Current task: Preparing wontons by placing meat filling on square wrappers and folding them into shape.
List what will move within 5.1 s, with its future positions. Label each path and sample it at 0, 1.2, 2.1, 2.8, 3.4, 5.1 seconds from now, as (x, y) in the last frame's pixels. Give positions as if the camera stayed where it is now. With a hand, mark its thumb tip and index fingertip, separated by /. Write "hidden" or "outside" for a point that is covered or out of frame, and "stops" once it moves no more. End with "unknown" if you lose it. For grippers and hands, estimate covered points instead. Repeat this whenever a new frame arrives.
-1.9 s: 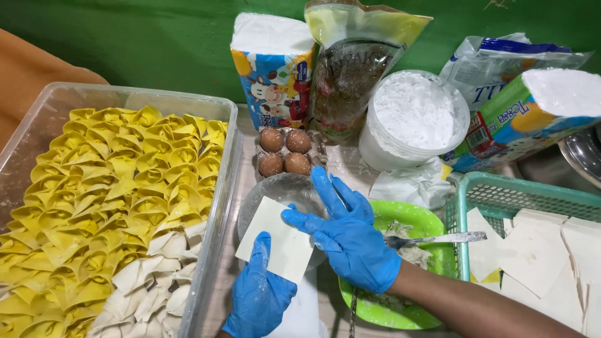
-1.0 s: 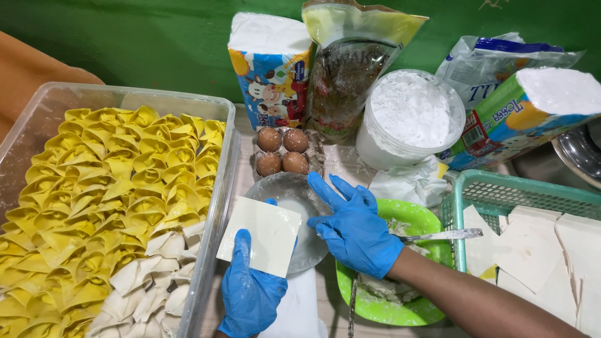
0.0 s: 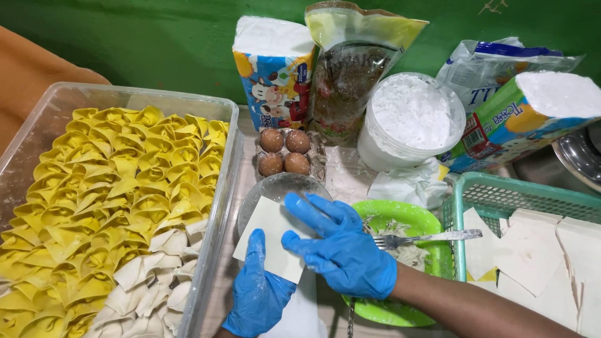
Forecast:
white wonton wrapper: (274, 239) (287, 247) (300, 249) (333, 271) stops
metal fork: (428, 238) (428, 238) (397, 240) (410, 236) (414, 235) (459, 230)
left hand: (255, 236)/(273, 217) (271, 236)/(289, 218) (292, 240)/(297, 218) (326, 261)/(328, 249) (324, 259)/(322, 251) (327, 261)/(330, 253)
right hand: (305, 259)/(280, 244) (305, 259)/(275, 239) (398, 224)/(387, 217) (473, 203)/(441, 214) (458, 230)/(441, 249) (492, 216)/(497, 233)

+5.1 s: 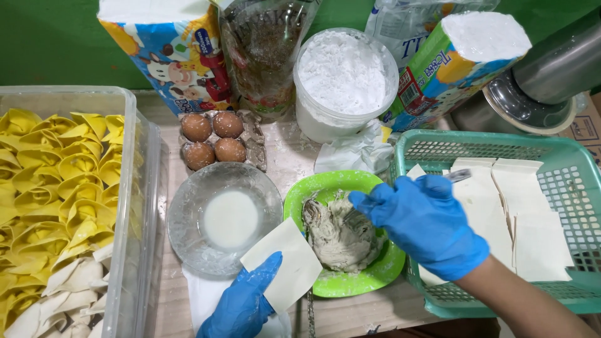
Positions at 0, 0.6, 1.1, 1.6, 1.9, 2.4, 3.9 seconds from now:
white wonton wrapper: (283, 264) (283, 262) (282, 263) (281, 263) (280, 263) (279, 264) (260, 262)
metal fork: (399, 199) (391, 211) (393, 207) (402, 196) (361, 208) (358, 205) (290, 259)
left hand: (273, 255)/(280, 242) (275, 256)/(281, 244) (273, 255)/(283, 242) (274, 257)/(279, 241) (271, 257)/(279, 241) (270, 257)/(277, 240) (233, 252)/(274, 229)
right hand: (430, 178)/(436, 195) (408, 197)/(401, 202) (407, 189)/(369, 198) (382, 202)/(355, 183) (374, 200)/(358, 189) (381, 204)/(369, 202) (293, 258)/(308, 249)

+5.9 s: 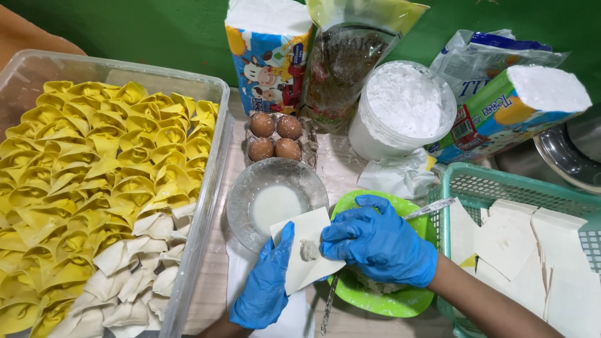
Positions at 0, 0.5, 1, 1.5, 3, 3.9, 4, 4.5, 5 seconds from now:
white wonton wrapper: (307, 250) (307, 236) (299, 239) (309, 231) (303, 239) (312, 242) (304, 241) (310, 231) (315, 229)
left hand: (290, 231)/(303, 218) (315, 248)/(314, 223) (315, 246)/(316, 225) (307, 242)/(313, 226) (298, 242)/(301, 234) (316, 252)/(297, 256) (319, 251)/(312, 232) (311, 243)/(307, 221) (324, 249)/(314, 218)
right hand: (339, 253)/(321, 249) (325, 238)/(331, 236) (315, 227)/(310, 236) (317, 240)/(310, 214) (317, 235)/(317, 230) (319, 233)/(320, 236) (320, 231)/(319, 233) (325, 210)/(321, 193) (319, 225)/(316, 212)

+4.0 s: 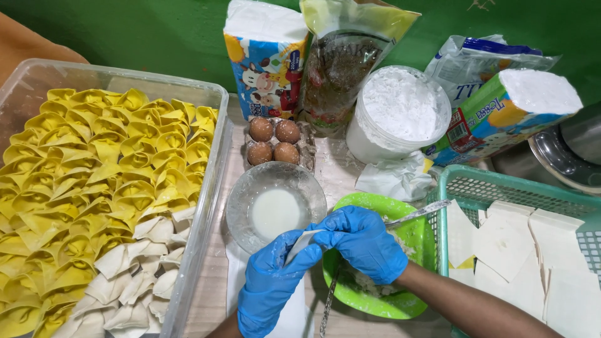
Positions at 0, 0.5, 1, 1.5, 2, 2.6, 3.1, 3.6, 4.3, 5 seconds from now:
white wonton wrapper: (302, 244) (308, 233) (313, 232) (303, 226) (294, 232) (296, 238) (296, 242) (296, 242) (299, 240) (272, 222)
left hand: (317, 253)/(311, 235) (309, 246)/(305, 224) (322, 252)/(312, 221) (304, 233)/(298, 229) (307, 238)/(297, 209) (305, 239)/(299, 216) (298, 235)/(299, 219) (300, 237)/(304, 224) (294, 232)/(292, 216) (257, 214)/(251, 187)
right hand: (318, 234)/(317, 235) (323, 213)/(319, 196) (317, 228)/(314, 215) (316, 237)/(305, 205) (316, 247)/(310, 222) (313, 248)/(308, 230) (314, 255)/(310, 237) (314, 242)/(313, 233) (303, 245)/(300, 230) (305, 200)/(311, 205)

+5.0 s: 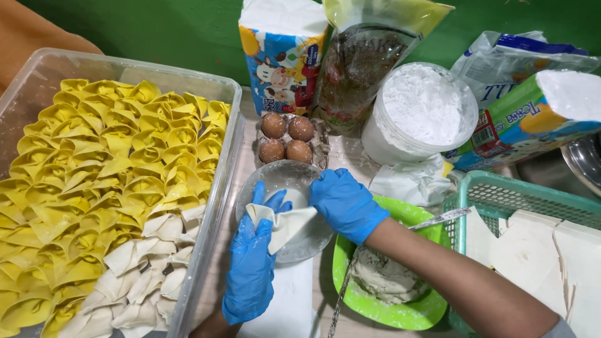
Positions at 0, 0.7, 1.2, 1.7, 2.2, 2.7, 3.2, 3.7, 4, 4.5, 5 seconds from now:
white wonton wrapper: (282, 224) (297, 243) (296, 241) (296, 238) (294, 237) (281, 229) (288, 237) (297, 239) (299, 239) (302, 244) (297, 245)
left hand: (266, 217)/(261, 187) (288, 230)/(280, 213) (285, 228)/(276, 210) (286, 227)/(277, 208) (279, 227)/(270, 207) (274, 230)/(267, 204) (292, 231)/(287, 209) (296, 233)/(291, 211) (297, 237)/(293, 214) (304, 236)/(309, 224) (313, 241)/(307, 224)
right hand: (316, 201)/(321, 206) (300, 221)/(308, 232) (329, 203)/(322, 213) (337, 206)/(337, 209) (309, 222)/(305, 228) (298, 229)/(292, 217) (297, 234)/(292, 215) (302, 220)/(301, 226) (307, 236)/(302, 211) (304, 238)/(292, 208) (297, 243)/(310, 235)

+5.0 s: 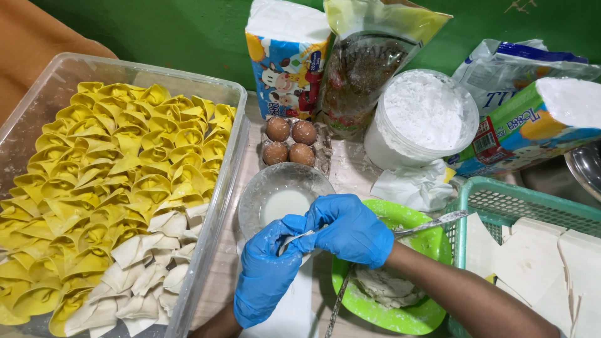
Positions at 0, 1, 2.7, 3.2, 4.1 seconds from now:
white wonton wrapper: (297, 244) (299, 246) (191, 272) outside (132, 331)
left hand: (312, 240)/(307, 223) (302, 238)/(304, 228) outside outside outside
right hand: (297, 242)/(309, 234) (300, 235)/(313, 240) (195, 258)/(186, 248) (128, 336)/(150, 330) (174, 334)/(188, 326)

